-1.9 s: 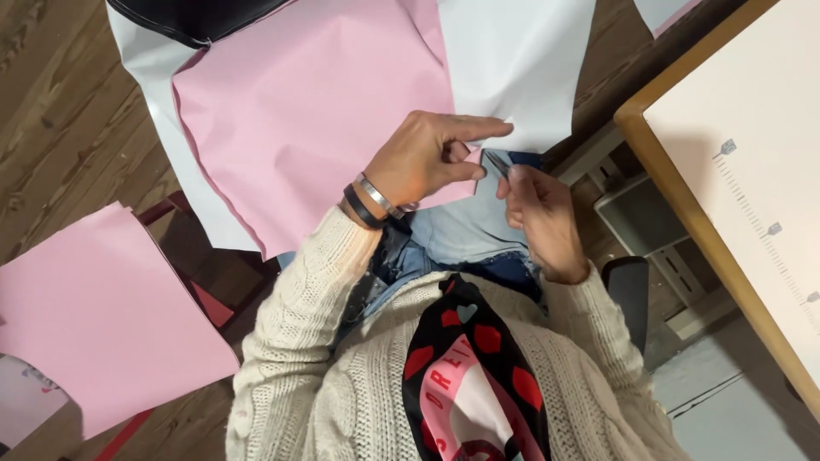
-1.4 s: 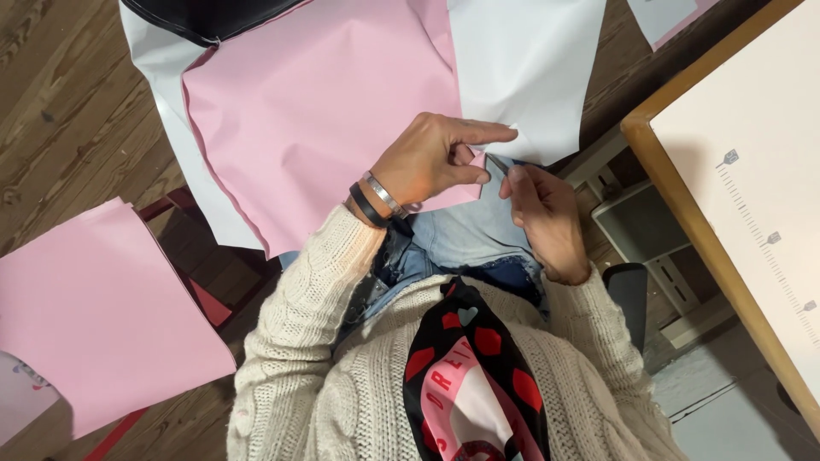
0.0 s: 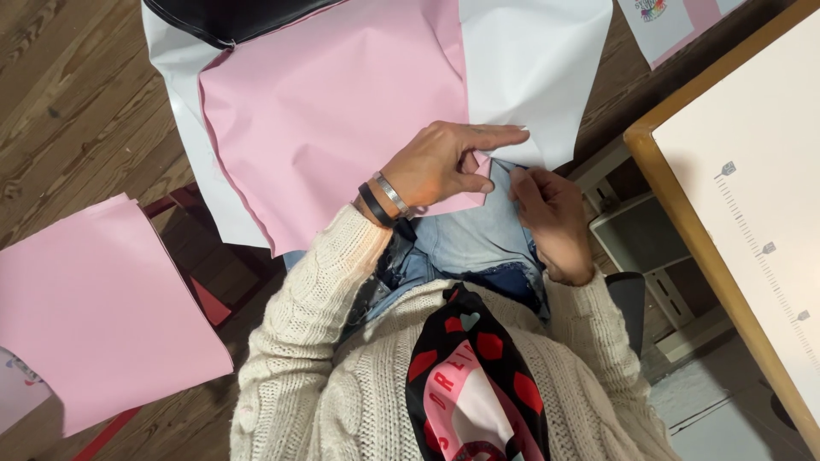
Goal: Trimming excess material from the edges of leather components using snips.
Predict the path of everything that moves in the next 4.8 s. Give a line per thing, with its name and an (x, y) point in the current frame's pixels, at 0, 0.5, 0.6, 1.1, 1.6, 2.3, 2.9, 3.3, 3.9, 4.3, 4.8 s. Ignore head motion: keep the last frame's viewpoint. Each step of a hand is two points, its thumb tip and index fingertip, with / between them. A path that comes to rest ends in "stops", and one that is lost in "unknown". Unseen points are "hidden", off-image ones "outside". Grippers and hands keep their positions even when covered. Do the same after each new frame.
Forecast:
blue-handled thread snips: (512, 174) (533, 149) (521, 143) (500, 176) (500, 96) (533, 119) (517, 186) (505, 176) (509, 171) (539, 172) (515, 5)
sewn pink, white and black leather piece: (355, 115) (356, 109) (356, 109) (347, 111) (273, 139) (305, 125) (322, 127) (321, 128) (326, 133) (320, 135) (329, 57)
left hand: (491, 187)/(527, 135) (462, 199)/(497, 148) (455, 194)/(485, 141) (443, 172)/(438, 162) (281, 201)/(266, 189) (437, 149)/(427, 168) (475, 166)/(481, 167) (463, 182)/(472, 182) (474, 185)/(482, 180) (449, 176)/(459, 167) (331, 35)/(306, 34)
right hand: (522, 169)/(509, 202) (494, 169)/(511, 142) (486, 169)/(500, 156) (492, 193)/(490, 169) (453, 125)/(452, 121) (514, 124)/(519, 137) (526, 182)/(506, 192) (502, 176)/(498, 181) (501, 162)/(500, 178) (523, 165)/(529, 170) (472, 7)/outside

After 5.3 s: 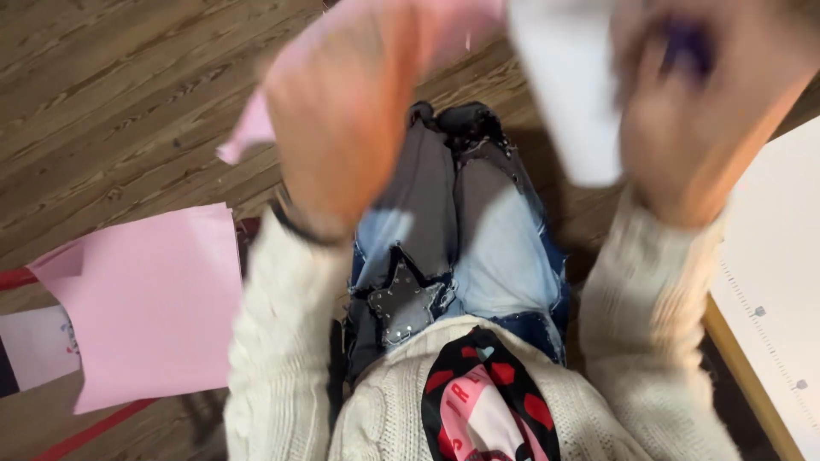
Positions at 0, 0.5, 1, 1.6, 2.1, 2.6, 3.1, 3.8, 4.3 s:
blue-handled thread snips: (682, 47) (530, 260) (577, 205) (556, 247) (531, 232) (537, 221) (538, 212) stops
sewn pink, white and black leather piece: (448, 26) (439, 164) (444, 149) (454, 148) (452, 147) (449, 149) (446, 153) stops
right hand: (634, 35)/(638, 35) (542, 250)/(529, 240) (566, 198)/(565, 206) (546, 228)/(538, 232) (532, 230)/(526, 238) (538, 220)/(532, 231) (553, 214)/(535, 230) (542, 222)/(534, 239) (543, 218)/(533, 234)

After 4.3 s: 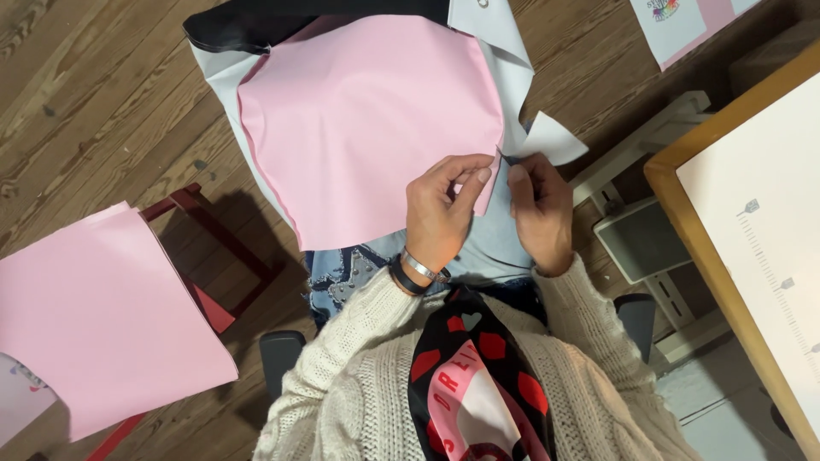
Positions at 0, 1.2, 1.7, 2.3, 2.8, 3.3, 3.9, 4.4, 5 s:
blue-handled thread snips: (511, 163) (558, 145) (488, 139) (575, 167) (479, 181) (466, 160) (466, 157) (553, 169) (555, 122)
sewn pink, white and black leather piece: (374, 119) (373, 111) (369, 87) (342, 120) (357, 116) (350, 110) (352, 111) (363, 118) (350, 128)
left hand: (485, 173)/(489, 162) (403, 222)/(386, 226) (350, 158)/(357, 143) (445, 151)/(442, 144) (435, 149)/(442, 145) (430, 145)/(437, 137) (431, 149)/(440, 142) (447, 169)/(450, 161) (355, 198)/(353, 194)
right hand: (519, 170)/(509, 190) (523, 148)/(531, 152) (474, 146)/(495, 145) (535, 164)/(574, 158) (488, 182)/(467, 195) (477, 167)/(456, 183) (476, 165)/(455, 181) (506, 179)/(505, 139) (541, 127)/(532, 127)

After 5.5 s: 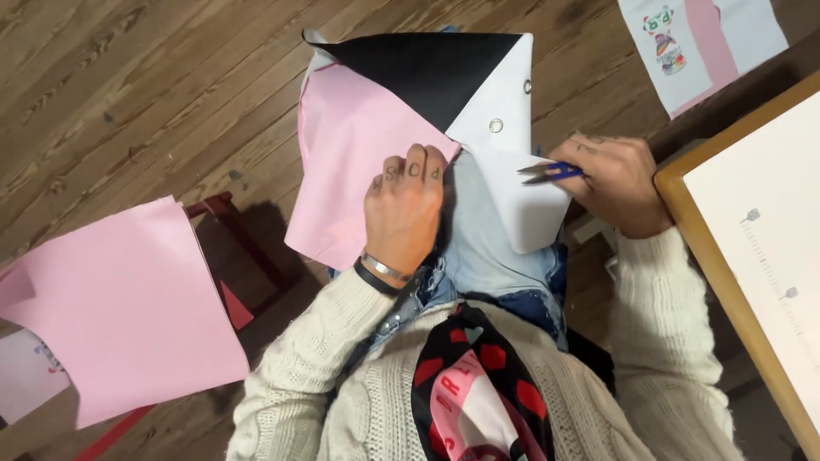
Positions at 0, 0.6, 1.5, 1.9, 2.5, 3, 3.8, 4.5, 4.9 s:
blue-handled thread snips: (551, 172) (466, 135) (561, 37) (568, 259) (538, 131) (628, 83) (485, 53) outside (518, 120)
sewn pink, white and black leather piece: (397, 124) (377, 137) (359, 134) (384, 132) (424, 87) (425, 87) (399, 146) (371, 102) (267, 21)
left hand: (440, 181)/(428, 155) (439, 187)/(448, 166) (380, 193)/(384, 161) (419, 193)/(435, 149) (399, 129)/(407, 121) (461, 175)/(428, 108) (401, 88)/(398, 77) (391, 7)/outside (450, 92)/(429, 75)
right hand: (543, 165)/(547, 170) (439, 157)/(470, 117) outside/(550, 16) (549, 216)/(561, 203) (510, 124)/(510, 115) (535, 90)/(555, 81) (450, 91)/(441, 69) outside (469, 81)/(472, 86)

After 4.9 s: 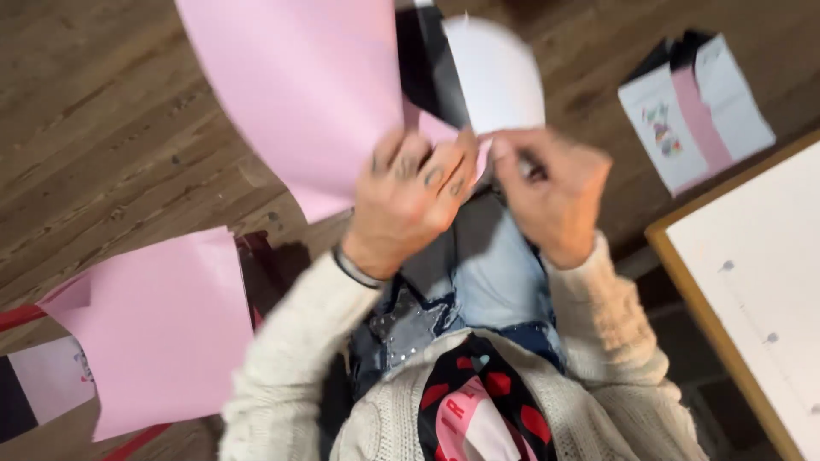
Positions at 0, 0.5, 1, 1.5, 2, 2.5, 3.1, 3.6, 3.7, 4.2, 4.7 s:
blue-handled thread snips: (530, 166) (520, 209) (510, 246) (512, 174) (614, 142) (636, 247) (569, 284) (518, 254) (497, 254) (465, 246) (467, 248)
sewn pink, white and black leather piece: (359, 90) (407, 209) (454, 161) (457, 225) (459, 205) (414, 215) (492, 255) (453, 261) (438, 264) (421, 272) (426, 275)
left hand: (481, 144)/(466, 131) (446, 283)/(442, 276) (490, 189)/(480, 182) (468, 184)/(458, 173) (460, 171)/(458, 171) (441, 135)/(431, 138) (519, 244)/(521, 248) (449, 238)/(459, 240) (435, 242)/(445, 243) (422, 248)/(433, 250) (430, 249)/(436, 253)
right hand: (496, 137)/(497, 141) (477, 308)/(480, 295) (514, 216)/(512, 200) (492, 181)/(492, 173) (603, 145)/(584, 104) (604, 253)/(618, 205) (570, 297)/(580, 267) (512, 265)/(519, 243) (494, 264)/(498, 243) (471, 251)/(471, 233) (472, 256)/(474, 239)

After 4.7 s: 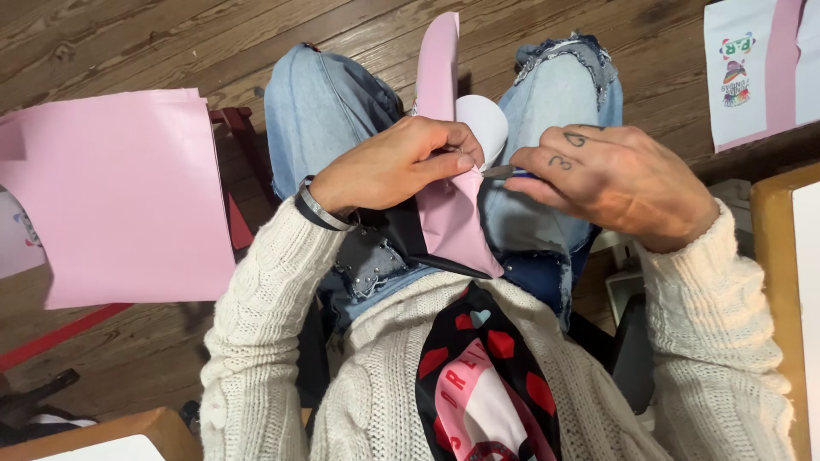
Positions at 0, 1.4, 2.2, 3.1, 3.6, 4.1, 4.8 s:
blue-handled thread snips: (511, 172) (592, 131) outside (620, 133) (576, 163) (589, 166) (573, 188)
sewn pink, white and black leather piece: (451, 196) (513, 156) outside (450, 87) (482, 112) (505, 98) (503, 107)
left hand: (464, 163)/(468, 171) (536, 79)/(520, 79) unknown
right hand: (516, 182)/(524, 161) (572, 98)/(583, 118) outside (619, 101)/(585, 114) (550, 150)/(549, 156) (577, 155)/(579, 153) (571, 183)/(553, 199)

